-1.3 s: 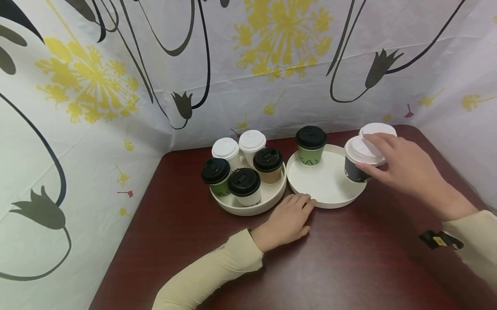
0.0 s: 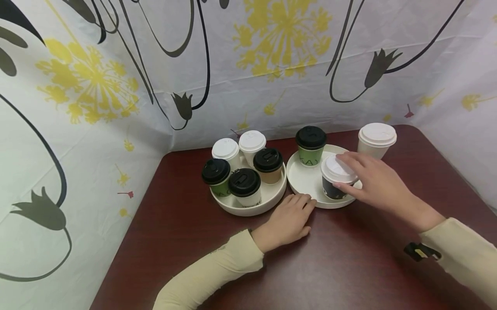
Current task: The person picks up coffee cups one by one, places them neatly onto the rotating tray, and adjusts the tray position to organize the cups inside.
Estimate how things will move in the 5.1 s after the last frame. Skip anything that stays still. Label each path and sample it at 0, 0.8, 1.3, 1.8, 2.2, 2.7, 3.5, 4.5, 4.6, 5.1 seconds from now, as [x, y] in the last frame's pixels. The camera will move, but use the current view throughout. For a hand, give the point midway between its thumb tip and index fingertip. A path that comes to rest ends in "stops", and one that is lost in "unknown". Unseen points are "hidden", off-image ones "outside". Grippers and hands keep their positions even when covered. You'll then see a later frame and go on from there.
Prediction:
dark gray cup with white lid: [338, 177] [335, 180] [336, 180] [336, 180] [335, 180] [336, 180] [336, 181] [333, 180] [332, 180] [328, 180]
right hand: [342, 172] [340, 176] [341, 176] [340, 176] [340, 176] [342, 176] [365, 188] [366, 201] [366, 202] [364, 206]

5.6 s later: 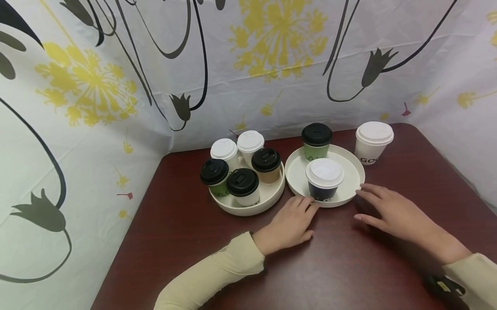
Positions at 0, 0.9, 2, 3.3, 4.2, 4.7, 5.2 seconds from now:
dark gray cup with white lid: [324, 179] [318, 178] [311, 176] [306, 173] [303, 170] [301, 168] [299, 165]
green cup with black lid: [316, 142] [321, 142] [329, 142] [335, 145] [339, 147] [341, 148] [344, 150]
left hand: [321, 218] [311, 215] [315, 219] [315, 218] [309, 213] [311, 216] [316, 221]
right hand: [361, 205] [368, 197] [362, 203] [362, 203] [364, 199] [363, 202] [358, 206]

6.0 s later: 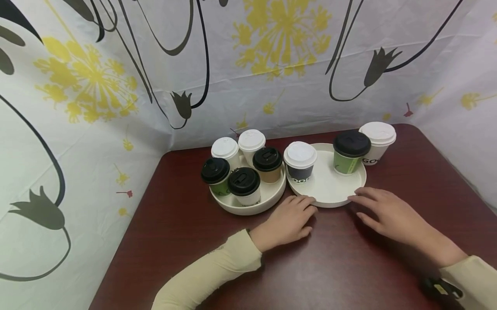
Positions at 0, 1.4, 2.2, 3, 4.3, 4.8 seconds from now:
left hand: [318, 219] [311, 209] [319, 213] unknown
right hand: [359, 207] [365, 201] [365, 202] [372, 187] [390, 156] [389, 147]

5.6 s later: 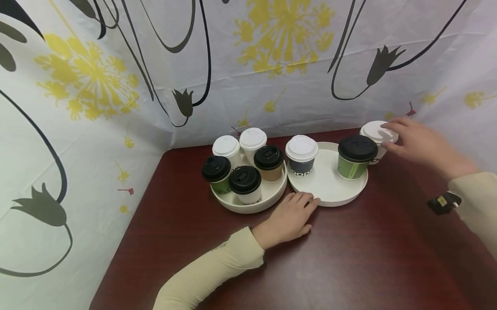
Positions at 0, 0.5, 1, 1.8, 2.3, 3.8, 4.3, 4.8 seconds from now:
white cup with white lid and black lettering: [377, 140] [377, 140] [376, 141] [376, 140] [378, 138] [382, 118] [382, 110] [376, 106]
right hand: [387, 135] [384, 132] [381, 133] [379, 132] [382, 130] [392, 106] [392, 98] [387, 92]

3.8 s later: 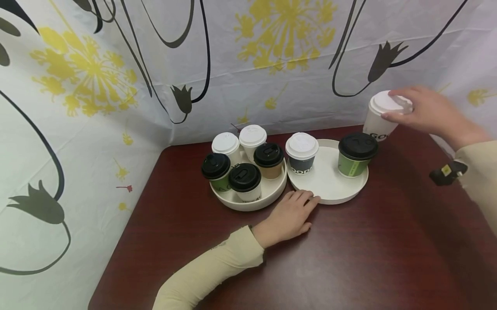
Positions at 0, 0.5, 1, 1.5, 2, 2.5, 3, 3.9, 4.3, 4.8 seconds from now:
white cup with white lid and black lettering: [384, 115] [384, 108] [378, 103] [371, 98] [361, 99] [350, 104] [344, 112] [341, 132] [336, 149] [334, 168]
right hand: [394, 104] [394, 95] [389, 89] [382, 85] [371, 88] [360, 93] [352, 102] [349, 126] [345, 143] [341, 163]

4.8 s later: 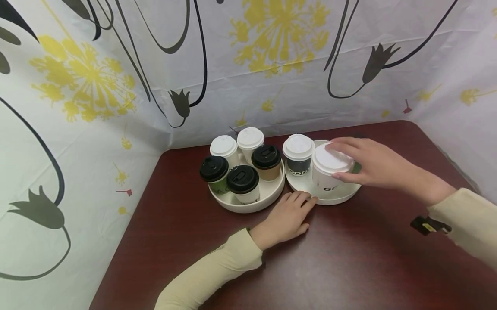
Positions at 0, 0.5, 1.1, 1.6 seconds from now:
white cup with white lid and black lettering: [330, 168] [329, 176] stops
right hand: [336, 162] [335, 172] [334, 176] [334, 176]

